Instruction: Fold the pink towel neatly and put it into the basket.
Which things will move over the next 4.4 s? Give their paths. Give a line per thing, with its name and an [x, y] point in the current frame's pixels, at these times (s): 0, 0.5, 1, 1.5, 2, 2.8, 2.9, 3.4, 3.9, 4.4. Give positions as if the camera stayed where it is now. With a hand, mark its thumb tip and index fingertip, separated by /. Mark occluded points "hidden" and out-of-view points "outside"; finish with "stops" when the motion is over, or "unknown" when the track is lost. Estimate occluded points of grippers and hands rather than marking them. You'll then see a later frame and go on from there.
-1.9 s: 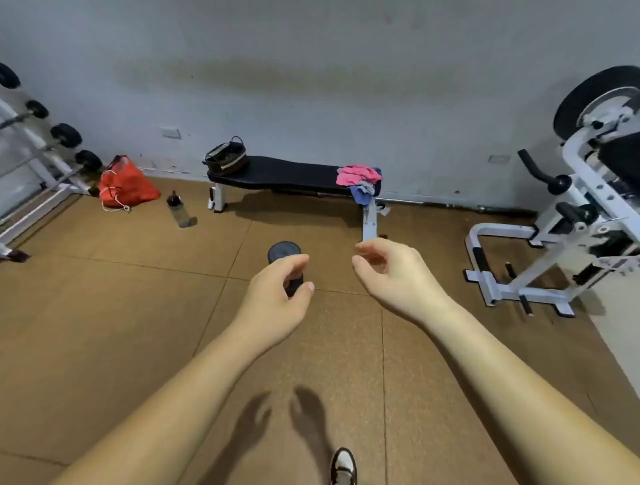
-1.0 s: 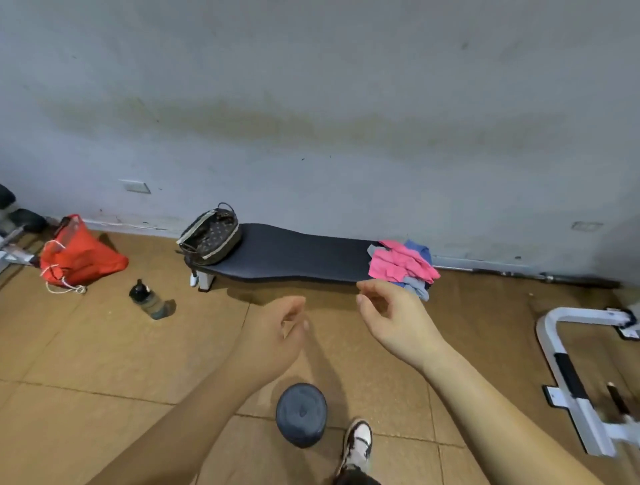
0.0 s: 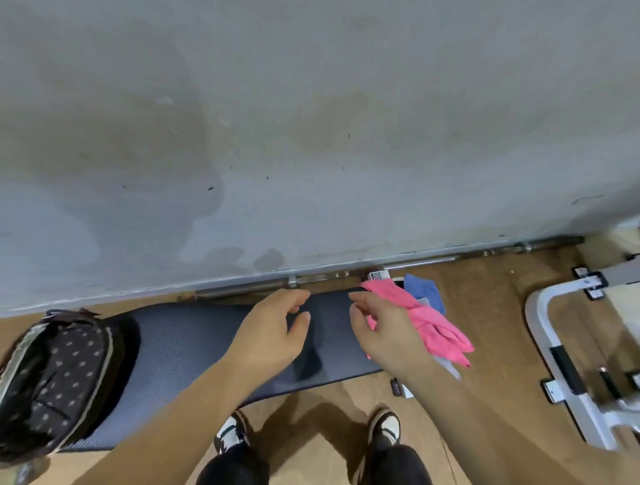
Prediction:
pink towel: [428, 317] [428, 317] [414, 313] [396, 354] [365, 426] [323, 415] [318, 415] [271, 386] [264, 367] [264, 364]
left hand: [305, 312]/[308, 290] [344, 322]/[348, 311] [360, 349]/[364, 333] [382, 331]/[381, 302] [350, 391]/[339, 392] [212, 406]/[227, 403] [198, 410]/[214, 409] [186, 362]/[194, 357] [196, 349]/[195, 339] [220, 365]/[194, 346]
right hand: [353, 310]/[348, 295] [381, 319]/[386, 302] [418, 314]/[419, 312] [412, 327]/[412, 336] [374, 374]/[375, 385] [382, 365]/[385, 372] [388, 365]/[389, 374] [328, 320]/[329, 318] [295, 325]/[296, 311] [258, 368]/[265, 336]

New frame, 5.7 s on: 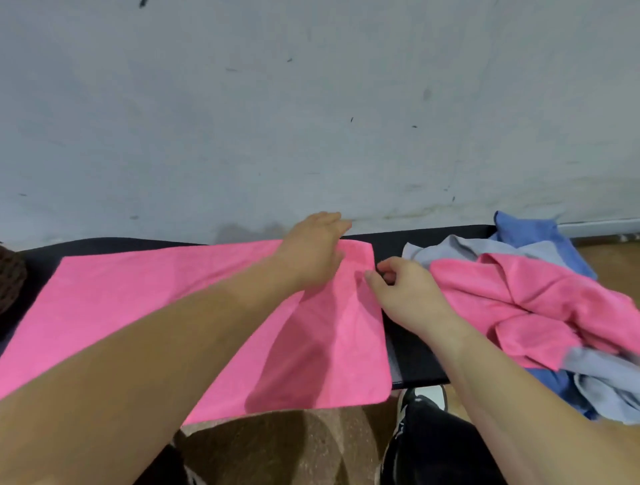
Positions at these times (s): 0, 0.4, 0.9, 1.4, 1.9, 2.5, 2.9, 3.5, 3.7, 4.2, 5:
pink towel: [225, 335] [240, 330] [222, 319] [208, 324] [199, 332] [205, 327] [220, 325] [231, 338] [200, 346] [158, 356] [159, 345]
left hand: [340, 249]/[348, 220] [354, 259]/[357, 254] [342, 275]/[337, 248] [351, 304]/[328, 258] [348, 371]/[344, 319] [362, 371]/[364, 357] [392, 396]/[388, 366] [394, 365]/[370, 402] [331, 377]/[311, 406] [107, 394]/[75, 425] [77, 395]/[51, 402]
right hand: [366, 273]/[375, 280] [363, 283]/[372, 296] [375, 286]/[371, 275] [357, 338]/[365, 275] [356, 289]/[364, 279] [351, 233]/[366, 246] [360, 225]/[364, 221] [398, 205]/[399, 208] [362, 196]/[363, 211] [150, 229]/[156, 234] [171, 320]/[198, 278]

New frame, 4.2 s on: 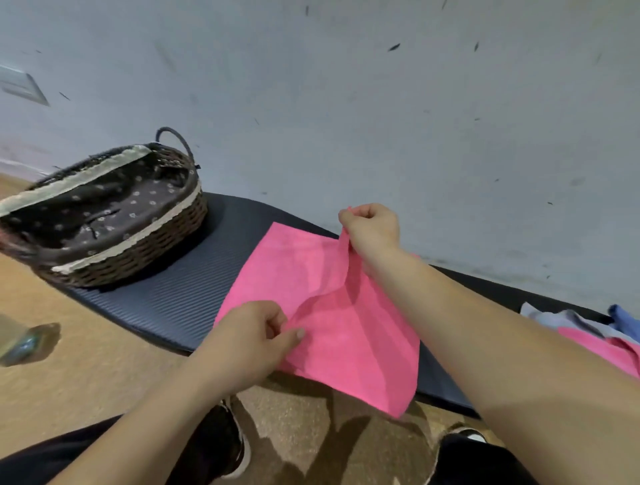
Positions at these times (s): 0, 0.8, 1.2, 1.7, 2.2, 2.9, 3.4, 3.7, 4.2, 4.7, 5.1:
pink towel: [335, 315] [312, 306] [351, 318] [344, 322] [336, 323] [328, 325] [333, 318] [337, 320] [335, 320] [326, 319] [329, 319]
left hand: [304, 329]/[279, 343] [255, 320]/[232, 318] [270, 323]/[261, 310] [262, 316]/[248, 319] [251, 315]/[241, 321] [253, 320]/[244, 302] [248, 308]/[242, 307] [244, 301]/[232, 310] [237, 303]/[228, 312] [231, 303]/[226, 306] [236, 303]/[225, 315]
right hand: [342, 214]/[348, 219] [322, 290]/[340, 264] [372, 316]/[393, 293] [335, 241]/[338, 238] [341, 230]/[339, 231] [321, 237]/[323, 239] [330, 223]/[327, 218] [309, 258]/[314, 229] [278, 277]/[277, 278] [278, 276]/[275, 277] [297, 260]/[301, 246]

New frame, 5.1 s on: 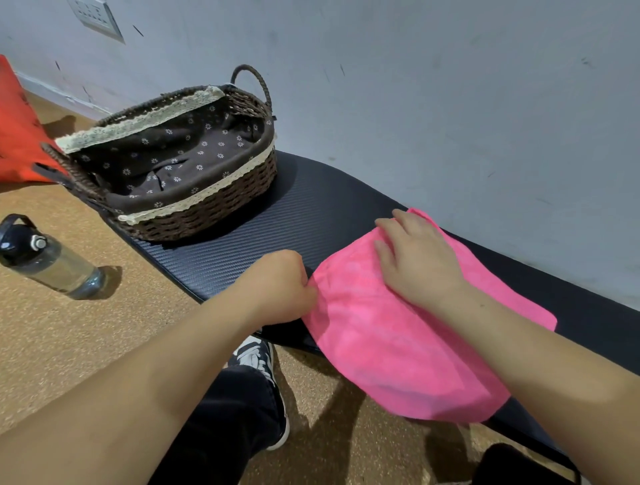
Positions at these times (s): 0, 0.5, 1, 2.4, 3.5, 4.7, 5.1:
pink towel: [415, 322] [405, 319] [398, 309] [486, 334] [494, 365] [474, 333] [474, 322]
left hand: [307, 285]/[293, 297] [342, 259]/[335, 240] [381, 286]/[351, 229] [393, 395]/[403, 364] [405, 308]/[403, 320] [415, 277]/[404, 277] [428, 246]/[407, 255]
right hand: [381, 243]/[382, 227] [421, 262]/[432, 235] [417, 281]/[421, 243] [502, 463]/[540, 435] [602, 386]/[596, 391] [490, 358]/[499, 303] [506, 343]/[509, 296]

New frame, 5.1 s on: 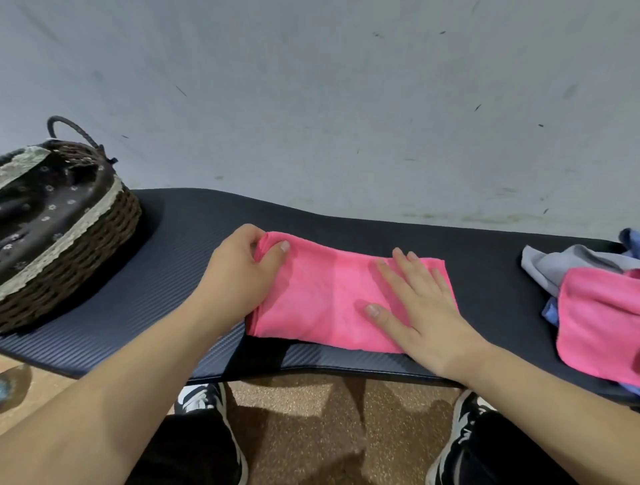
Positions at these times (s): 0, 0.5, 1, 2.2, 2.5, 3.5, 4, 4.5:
pink towel: [345, 295] [410, 305] [410, 305] [388, 298] [389, 303] [406, 307] [410, 302] [293, 295]
left hand: [283, 240]/[270, 255] [406, 248]/[394, 257] [400, 292]/[394, 264] [375, 282]/[354, 264] [398, 288]/[386, 258] [421, 332]/[382, 318] [399, 323]/[380, 279] [258, 291]/[256, 277]
right hand: [371, 305]/[376, 258] [438, 266]/[446, 299] [422, 281]/[438, 296] [393, 333]/[402, 262] [377, 334]/[391, 265] [413, 292]/[417, 278] [429, 295]/[420, 278] [333, 296]/[326, 291]

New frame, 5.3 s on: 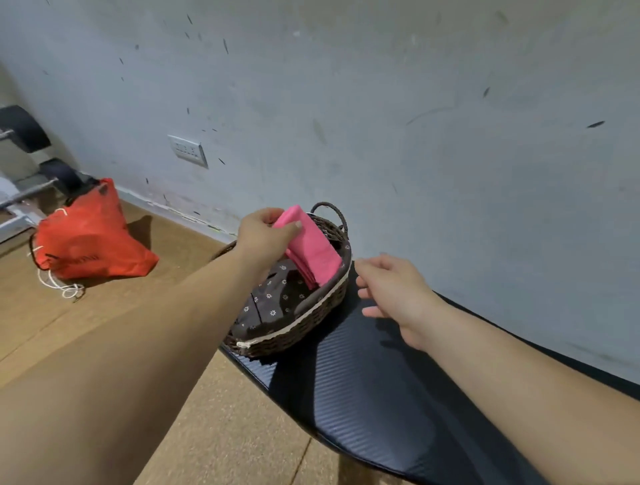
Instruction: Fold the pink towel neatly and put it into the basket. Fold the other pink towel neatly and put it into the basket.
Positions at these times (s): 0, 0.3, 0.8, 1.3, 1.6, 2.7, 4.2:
pink towel: [311, 250] [307, 261] [314, 261] [310, 265] stops
left hand: [300, 226]/[288, 218] [296, 245]/[286, 233] [325, 269]/[309, 250] [571, 343]/[570, 336] outside outside [586, 380]/[569, 381]
right hand: [359, 260]/[353, 270] [364, 257]/[359, 266] [388, 271]/[381, 277] [614, 359]/[604, 355] outside outside outside

